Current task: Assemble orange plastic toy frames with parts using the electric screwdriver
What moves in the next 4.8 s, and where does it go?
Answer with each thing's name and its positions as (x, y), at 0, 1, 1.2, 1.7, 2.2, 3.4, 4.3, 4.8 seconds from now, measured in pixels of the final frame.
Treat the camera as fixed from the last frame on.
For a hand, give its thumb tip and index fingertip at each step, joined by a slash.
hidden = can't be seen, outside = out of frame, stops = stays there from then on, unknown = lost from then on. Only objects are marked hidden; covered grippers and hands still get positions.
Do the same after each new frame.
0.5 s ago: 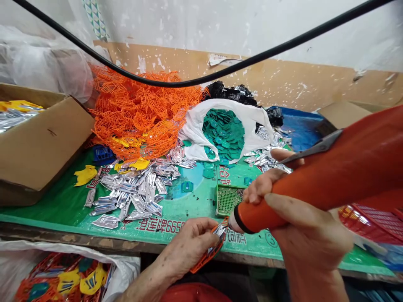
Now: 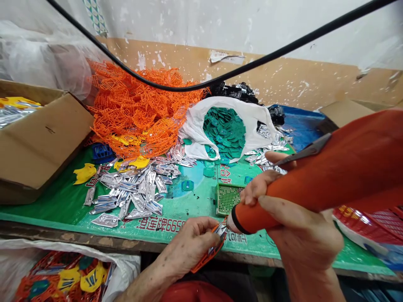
orange electric screwdriver: (327, 176) (345, 181) (337, 159) (296, 163) (294, 164) (325, 172) (300, 174) (298, 175)
orange plastic toy frame: (210, 250) (208, 255) (202, 246) (202, 234) (205, 227) (208, 211) stops
silver plastic side panel: (220, 230) (217, 233) (207, 226) (207, 217) (210, 218) (206, 209) (209, 212) (209, 213)
left hand: (224, 237)/(226, 241) (226, 236)/(225, 238) (217, 227)/(215, 229) (214, 216)/(209, 207) (214, 219)/(207, 204) (209, 219)/(214, 212) (211, 221)/(218, 207) (211, 221)/(220, 210)
right hand: (258, 193)/(270, 163) (271, 194)/(283, 156) (276, 172)/(293, 150) (253, 171)/(261, 172) (251, 172)/(261, 171) (292, 171)/(307, 154) (258, 181)/(271, 162) (253, 183)/(269, 166)

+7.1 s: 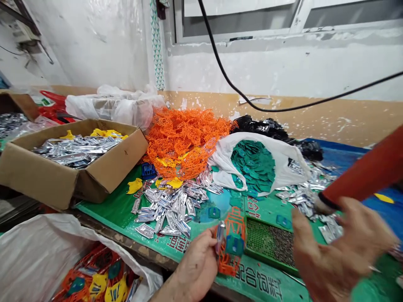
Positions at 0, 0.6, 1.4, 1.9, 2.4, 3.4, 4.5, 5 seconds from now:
orange plastic toy frame: (232, 242) (197, 238) (197, 238) (205, 237) (211, 243) (231, 244) (247, 258) (251, 262)
silver plastic side panel: (220, 237) (182, 219) (182, 217) (191, 213) (197, 219) (235, 232) (249, 235) (252, 239)
silver plastic side panel: hidden hidden hidden (230, 228) (225, 237) (238, 256) (252, 289) (252, 292)
left hand: (224, 242)/(229, 230) (191, 226)/(191, 233) (190, 224)/(193, 227) (198, 223)/(207, 221) (206, 228)/(213, 229) (242, 266)/(253, 266) (246, 290)/(261, 292) (248, 293)/(258, 292)

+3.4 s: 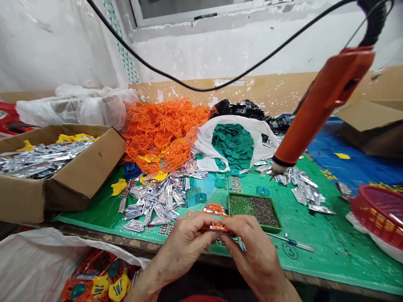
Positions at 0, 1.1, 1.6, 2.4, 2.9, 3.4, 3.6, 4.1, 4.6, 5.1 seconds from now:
orange plastic toy frame: (211, 218) (225, 226) (228, 229) (232, 232) (232, 232) (230, 231) (235, 231) (237, 233) stops
silver plastic side panel: (214, 207) (225, 207) (228, 210) (229, 213) (230, 213) (230, 214) (233, 212) (238, 214) stops
silver plastic side panel: (217, 226) (228, 250) (229, 252) (232, 257) (232, 257) (231, 256) (237, 253) (234, 254) hidden hidden
left hand: (221, 234)/(231, 232) (225, 252)/(236, 249) (227, 253)/(234, 251) (230, 261)/(239, 258) (233, 261)/(240, 257) (234, 261)/(239, 257) (234, 258)/(239, 247) (222, 253)/(231, 257) (224, 252)/(232, 259) (225, 254)/(241, 249)
right hand: (225, 233)/(222, 229) (242, 248)/(236, 247) (241, 248)/(238, 250) (242, 254)/(240, 256) (242, 252)/(240, 257) (241, 251)/(238, 251) (248, 253)/(242, 251) (251, 259)/(244, 255) (248, 256)/(243, 254) (247, 255)/(241, 252)

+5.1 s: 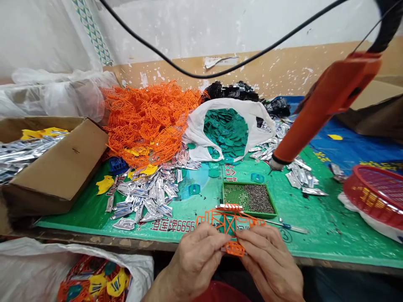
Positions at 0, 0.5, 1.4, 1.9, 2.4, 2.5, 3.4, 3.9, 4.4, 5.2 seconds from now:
orange electric screwdriver: (321, 105) (321, 105) (321, 105) (321, 105) (321, 105) (321, 79) (279, 144) (279, 148) (283, 142) (284, 162)
orange plastic toy frame: (229, 226) (220, 229) (207, 263) (211, 235) (205, 233) (206, 235) (208, 236) (211, 238) (212, 239) (216, 244)
silver plastic side panel: (229, 206) (218, 209) hidden hidden hidden hidden hidden hidden hidden hidden
silver plastic side panel: hidden hidden (220, 242) (214, 239) (208, 219) (207, 221) (211, 221) (215, 225) (215, 227) (222, 229)
left hand: (220, 248)/(235, 242) (206, 249)/(220, 255) (216, 254)/(219, 255) (210, 254)/(214, 246) (206, 232)/(212, 230) (209, 231)/(215, 232) (212, 230)/(219, 231) (215, 234)/(223, 234) (215, 238)/(223, 237) (222, 241)/(227, 242)
right hand: (242, 246)/(235, 244) (233, 246)/(228, 257) (219, 242)/(219, 249) unknown

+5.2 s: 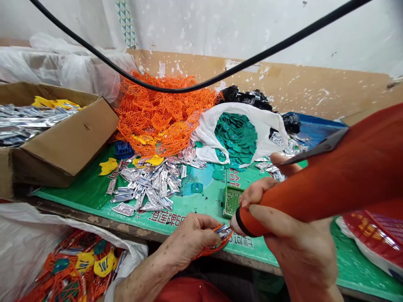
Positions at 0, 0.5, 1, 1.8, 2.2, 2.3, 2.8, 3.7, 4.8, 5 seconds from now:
orange electric screwdriver: hidden (322, 177) (322, 179) hidden (322, 165) (316, 165) (307, 166) (307, 168) (309, 166) (311, 169)
orange plastic toy frame: (215, 244) (215, 243) (215, 245) (212, 241) (201, 227) (203, 221) (210, 217) (213, 214) (217, 217) (217, 217)
silver plastic side panel: (223, 231) (222, 231) (222, 232) (217, 227) (199, 212) (199, 209) (205, 209) (210, 208) (217, 213) (219, 213)
left hand: (222, 243)/(227, 244) (223, 241)/(227, 242) (222, 242)/(226, 245) (217, 238)/(222, 236) (205, 214)/(202, 216) (207, 213)/(202, 217) (213, 215)/(207, 218) (215, 212)/(211, 215) (218, 226)/(226, 222) (221, 227)/(229, 218)
right hand: (251, 202)/(262, 177) (247, 203)/(258, 188) (247, 203)/(256, 197) (266, 199)/(297, 159) (262, 179)/(270, 179) (260, 178)/(268, 178) (256, 181)/(264, 178) (255, 181)/(264, 181) (251, 186)/(267, 157) (248, 189)/(265, 160)

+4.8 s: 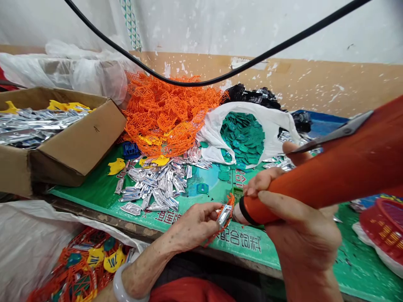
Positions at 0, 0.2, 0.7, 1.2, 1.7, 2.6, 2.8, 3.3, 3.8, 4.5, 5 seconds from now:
orange electric screwdriver: (331, 172) (332, 174) (326, 175) (320, 177) (325, 180) (334, 193) (339, 184) (351, 149) (334, 144) stops
orange plastic toy frame: (224, 219) (224, 219) (224, 219) (224, 218) (225, 218) (217, 227) (224, 221) (220, 217) (211, 219) (152, 206) (173, 194)
silver plastic side panel: (224, 215) (225, 215) (227, 214) (227, 213) (226, 213) (221, 216) (223, 218) (211, 208) (205, 206) (162, 217) (172, 205)
left hand: (224, 229)/(233, 225) (227, 229)/(236, 221) (227, 230)/(237, 218) (228, 226)/(236, 219) (231, 228)/(228, 230) (224, 230)/(225, 228) (220, 230)/(224, 226) (214, 203)/(216, 206) (211, 213)/(209, 197) (138, 182)/(157, 187) (142, 176)/(173, 177)
right hand: (261, 190)/(279, 159) (258, 192)/(276, 162) (252, 194)/(259, 191) (250, 197)/(257, 192) (244, 200)/(249, 199) (237, 206)/(249, 193) (270, 190)/(299, 158) (273, 168)/(288, 166) (252, 176)/(307, 148) (156, 170)/(159, 164) unknown

